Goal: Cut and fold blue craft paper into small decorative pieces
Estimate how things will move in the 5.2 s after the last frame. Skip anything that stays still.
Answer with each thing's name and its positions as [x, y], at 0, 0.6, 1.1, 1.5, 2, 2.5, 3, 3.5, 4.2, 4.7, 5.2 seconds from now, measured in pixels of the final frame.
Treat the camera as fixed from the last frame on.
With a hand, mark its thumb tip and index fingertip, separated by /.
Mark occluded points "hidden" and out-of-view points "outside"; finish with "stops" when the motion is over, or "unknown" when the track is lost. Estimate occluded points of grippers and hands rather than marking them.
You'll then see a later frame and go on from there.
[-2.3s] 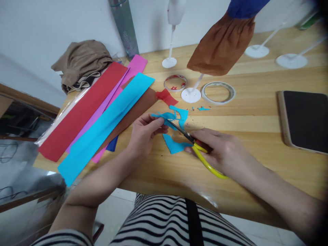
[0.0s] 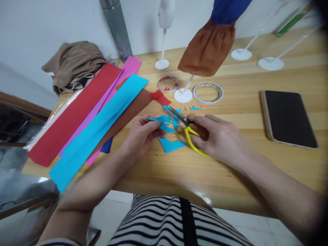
small blue paper cutout: [163, 123] [175, 134] [172, 129] [176, 132] [182, 131] [187, 126] [183, 130] [179, 129] [182, 130] [181, 132] [179, 133]
left hand: [167, 122]/[158, 123] [179, 134]/[168, 131] [173, 128]/[165, 128] [164, 142]/[173, 142] [173, 148]/[185, 149] [175, 140]/[179, 146] [193, 147]/[179, 142] [184, 135]/[169, 137] [190, 138]/[174, 140] [192, 147]/[178, 140] [187, 136]/[175, 141]
right hand: [190, 132]/[183, 118] [173, 140]/[173, 141] [188, 124]/[182, 121] [187, 133]/[182, 143] [185, 142]/[180, 142] [179, 138]/[181, 126] [173, 139]/[177, 126] [188, 122]/[187, 119] [174, 135]/[181, 135] [173, 140]/[181, 137] [174, 134]/[184, 140]

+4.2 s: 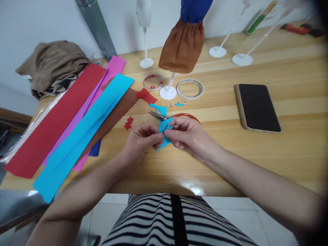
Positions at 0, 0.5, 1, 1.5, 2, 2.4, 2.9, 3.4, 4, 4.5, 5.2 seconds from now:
scissors with yellow and red handles: [172, 119] [172, 119] [172, 119] [170, 123] [171, 122] [171, 119] [187, 117] [170, 131] [176, 127] [174, 132] [171, 128]
small blue paper cutout: [165, 126] [164, 129] [162, 130] [156, 126] [148, 119] [143, 116] [146, 118] [161, 137] stops
left hand: [172, 133]/[159, 137] [174, 142]/[163, 137] [169, 132]/[161, 138] [166, 130]/[157, 135] [157, 121]/[151, 127] [152, 117]/[147, 124] [154, 120]/[148, 127] [166, 146]/[152, 148] [166, 147]/[157, 148] [166, 145]/[155, 148] [163, 147]/[153, 148]
right hand: [157, 132]/[165, 132] [157, 137]/[165, 134] [157, 131]/[168, 136] [168, 122]/[169, 122] [177, 126]/[167, 114] [178, 124]/[171, 116] [171, 129]/[174, 114] [153, 145]/[165, 123] [161, 144]/[171, 122] [156, 147]/[170, 125] [157, 147]/[168, 124]

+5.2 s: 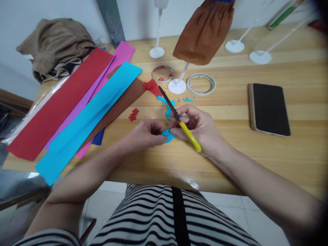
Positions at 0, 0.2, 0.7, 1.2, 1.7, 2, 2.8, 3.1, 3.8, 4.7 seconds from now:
scissors with yellow and red handles: [180, 122] [183, 119] [197, 82] [185, 71] [189, 69] [185, 73] [180, 79] [174, 83] [175, 83] [172, 87]
small blue paper cutout: [168, 133] [169, 130] [167, 101] [161, 89] [164, 87] [162, 89] [155, 95] [154, 95] stops
left hand: [169, 140]/[159, 140] [171, 139]/[159, 138] [178, 109]/[172, 97] [173, 86]/[159, 94] [140, 79]/[151, 98] [164, 93]/[166, 102] [156, 94]/[149, 102] [158, 93]/[151, 100] [149, 90]/[152, 100] [163, 91]/[154, 105]
right hand: [164, 139]/[176, 118] [165, 135]/[178, 114] [169, 98]/[186, 81] [160, 84]/[174, 73] [163, 80]/[177, 70] [161, 84]/[176, 74] [161, 85]/[169, 82] [154, 97]/[167, 84] [153, 93]/[167, 84] [152, 96]/[166, 86]

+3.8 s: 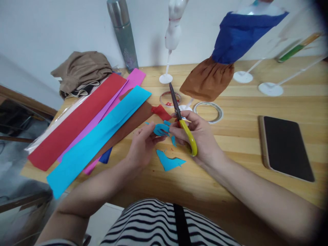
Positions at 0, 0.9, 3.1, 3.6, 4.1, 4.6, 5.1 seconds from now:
scissors with yellow and red handles: [181, 121] [178, 123] hidden hidden hidden [187, 134] [186, 135]
small blue paper cutout: [161, 129] [160, 129] [168, 109] [167, 110] [166, 111] stops
left hand: [157, 120]/[160, 130] [170, 126]/[161, 134] [176, 104]/[167, 111] [175, 105]/[166, 114] [176, 105]/[166, 117] [173, 106]/[166, 117] [172, 104]/[164, 116]

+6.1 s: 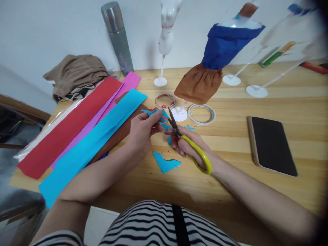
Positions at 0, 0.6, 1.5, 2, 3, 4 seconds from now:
right hand: [174, 140]/[165, 135] [173, 140]/[165, 136] [172, 136]/[166, 139] [170, 137]/[167, 141] [169, 137]/[169, 142] [164, 141]/[173, 145]

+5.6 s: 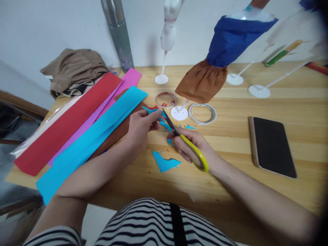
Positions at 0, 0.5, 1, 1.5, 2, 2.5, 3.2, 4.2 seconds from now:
left hand: [163, 108]/[160, 116] [161, 110]/[158, 117] [161, 110]/[158, 117] [162, 110]/[156, 117] [162, 110]/[155, 117] [158, 99]/[161, 113] [162, 107]/[156, 113] [159, 108]/[155, 114]

